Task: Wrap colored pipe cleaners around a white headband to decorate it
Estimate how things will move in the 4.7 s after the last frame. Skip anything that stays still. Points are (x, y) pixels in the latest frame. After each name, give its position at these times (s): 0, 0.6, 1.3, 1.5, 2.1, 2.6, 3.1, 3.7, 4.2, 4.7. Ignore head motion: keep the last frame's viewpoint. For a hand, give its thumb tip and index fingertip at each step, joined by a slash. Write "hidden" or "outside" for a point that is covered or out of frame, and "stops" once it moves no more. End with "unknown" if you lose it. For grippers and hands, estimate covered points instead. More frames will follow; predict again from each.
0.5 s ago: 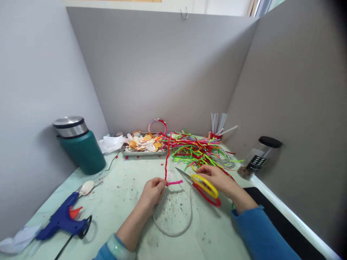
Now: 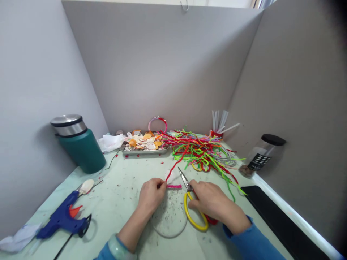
white headband with pink wrapped end: (170, 236) (169, 239) (169, 241) (169, 241) (169, 241) (170, 242) (170, 244) (169, 245) (169, 239) (169, 233)
red pipe cleaner: (182, 159) (184, 163) (168, 156) (172, 154) (168, 155) (169, 157) (168, 158) (169, 158) (168, 156) (169, 153)
scissors with yellow and red handles: (192, 200) (191, 170) (176, 171) (176, 173) (175, 178) (175, 178) (171, 179) (169, 179) (201, 167) (206, 173)
left hand: (164, 184)/(167, 187) (165, 186)/(167, 189) (162, 187)/(165, 187) (163, 185)/(165, 187) (164, 186)/(164, 187) (162, 192)/(165, 191) (163, 191)/(164, 192) (163, 191)/(164, 192) (162, 186)/(164, 188) (165, 182)/(166, 185)
right hand: (194, 198)/(194, 191) (187, 172)/(186, 169) (169, 168)/(174, 162) (169, 170)/(173, 164) (169, 178)/(170, 170) (169, 178)/(170, 169) (166, 176)/(167, 168) (165, 177)/(165, 167) (203, 171)/(206, 166) (171, 185)/(170, 186)

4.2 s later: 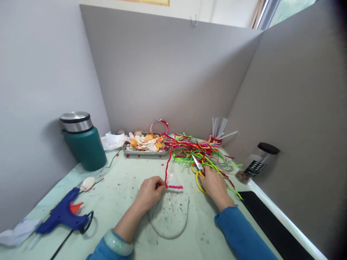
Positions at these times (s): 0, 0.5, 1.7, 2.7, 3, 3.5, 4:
white headband with pink wrapped end: (169, 238) (169, 232) (170, 244) (172, 247) (175, 246) (177, 233) (175, 230)
red pipe cleaner: (170, 157) (172, 155) (191, 160) (186, 160) (187, 163) (187, 162) (183, 160)
scissors with yellow and red handles: (201, 170) (207, 175) stops
left hand: (163, 186)/(165, 188) (166, 183)/(167, 186) (173, 189)/(175, 192) (176, 190)/(176, 194) (178, 190)/(177, 195) (175, 188)/(178, 185) (175, 186)/(177, 189)
right hand: (202, 175)/(205, 170) (173, 186)/(172, 187) (176, 184)/(177, 188) (177, 184)/(179, 188) (178, 184)/(179, 186) (177, 183)/(176, 186) (185, 171)/(178, 186)

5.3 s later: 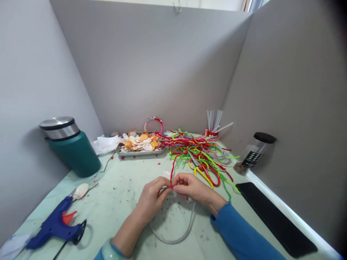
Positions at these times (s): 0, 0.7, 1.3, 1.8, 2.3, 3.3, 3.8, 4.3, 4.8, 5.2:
white headband with pink wrapped end: (171, 242) (171, 244) (167, 223) (164, 219) (164, 223) (169, 257) (173, 258) (173, 250) (171, 237) (171, 235)
red pipe cleaner: (175, 160) (181, 166) (181, 164) (182, 167) (193, 167) (190, 161) (192, 160) (188, 159) (186, 164) (183, 164)
left hand: (170, 188)/(173, 189) (171, 188)/(172, 191) (159, 173)/(158, 177) (157, 172)/(156, 177) (160, 174)/(158, 179) (170, 191)/(169, 198) (175, 194)/(174, 199) (173, 190)/(173, 194) (170, 186)/(172, 186) (168, 184)/(172, 182)
right hand: (175, 189)/(175, 189) (173, 189)/(174, 189) (179, 169)/(175, 187) (170, 179)/(168, 187) (173, 177)/(173, 185) (172, 190)/(171, 194) (175, 176)/(176, 183) (176, 177)/(178, 184) (178, 171)/(175, 185) (173, 184)/(170, 184)

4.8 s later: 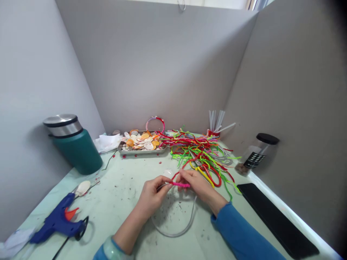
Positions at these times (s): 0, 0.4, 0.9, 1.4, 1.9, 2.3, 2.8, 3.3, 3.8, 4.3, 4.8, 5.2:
white headband with pink wrapped end: (172, 235) (172, 234) (171, 235) (171, 236) (171, 238) (172, 238) (172, 241) (171, 245) (172, 246) (165, 219) (167, 222) (167, 227)
red pipe cleaner: (188, 164) (185, 163) (183, 160) (182, 164) (181, 168) (185, 167) (184, 168) (188, 170) (188, 169) (187, 162) (193, 168) (200, 163)
left hand: (172, 185)/(173, 186) (169, 183)/(173, 181) (169, 185)/(173, 182) (170, 187)/(172, 186) (171, 187)/(173, 188) (170, 188)/(175, 186) (170, 188)/(172, 189) (172, 186)/(173, 188) (171, 187)/(170, 194) (159, 172)/(157, 178) (162, 174)/(160, 180) (166, 177)/(163, 184)
right hand: (180, 170)/(177, 184) (174, 183)/(172, 183) (175, 185)/(172, 185) (176, 186)/(174, 188) (177, 186)/(174, 184) (178, 187)/(175, 185) (178, 187)/(175, 185) (175, 187)/(173, 186) (173, 186)/(172, 187) (179, 169)/(179, 180) (170, 180)/(169, 188) (174, 177)/(172, 176)

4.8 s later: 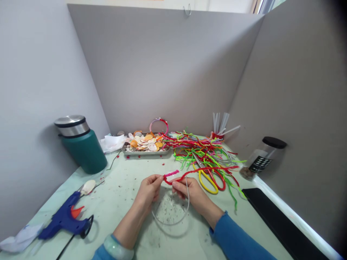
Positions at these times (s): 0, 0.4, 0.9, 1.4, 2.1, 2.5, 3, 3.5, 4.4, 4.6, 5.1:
white headband with pink wrapped end: (170, 224) (170, 229) (172, 252) (175, 257) (173, 241) (170, 243) (172, 244) (174, 236) (173, 235) (173, 235) (174, 240)
red pipe cleaner: (197, 170) (203, 166) (198, 167) (194, 163) (184, 162) (190, 167) (182, 164) (183, 164) (184, 164) (185, 165) (186, 169)
left hand: (166, 176)/(164, 182) (169, 179)/(167, 185) (174, 187)/(173, 194) (178, 193)/(178, 201) (171, 185)/(172, 193) (169, 184)/(171, 189) (170, 181)/(166, 193) (168, 179)/(168, 178) (171, 185)/(175, 183) (171, 185)/(176, 184) (172, 185)/(176, 188)
right hand: (173, 182)/(172, 190) (177, 179)/(176, 177) (183, 193)/(180, 196) (178, 182)/(176, 187) (174, 188)/(174, 190) (173, 188)/(174, 191) (173, 187)/(173, 189) (176, 182)/(176, 185) (176, 185)/(176, 185) (176, 186)/(178, 186) (180, 188)/(177, 192)

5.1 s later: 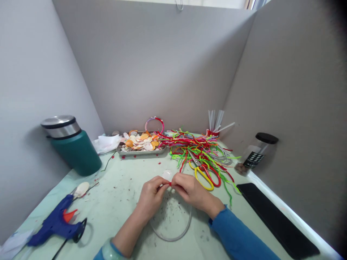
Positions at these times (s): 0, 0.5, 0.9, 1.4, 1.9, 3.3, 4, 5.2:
white headband with pink wrapped end: (170, 239) (169, 235) (170, 236) (170, 239) (170, 237) (164, 222) (169, 236) (168, 237)
red pipe cleaner: (182, 167) (181, 166) (183, 167) (187, 169) (187, 170) (171, 189) (174, 202) (176, 204)
left hand: (168, 184)/(172, 186) (167, 181)/(170, 182) (168, 183)/(171, 185) (168, 184)/(171, 184) (169, 184)/(168, 186) (158, 173)/(154, 176) (169, 182)/(167, 184) (164, 189)/(169, 186)
right hand: (176, 186)/(173, 190) (172, 185)/(171, 183) (173, 185)/(173, 187) (173, 185)/(172, 185) (173, 185)/(171, 187) (175, 174)/(172, 181) (172, 183)/(169, 184) (173, 186)/(171, 187)

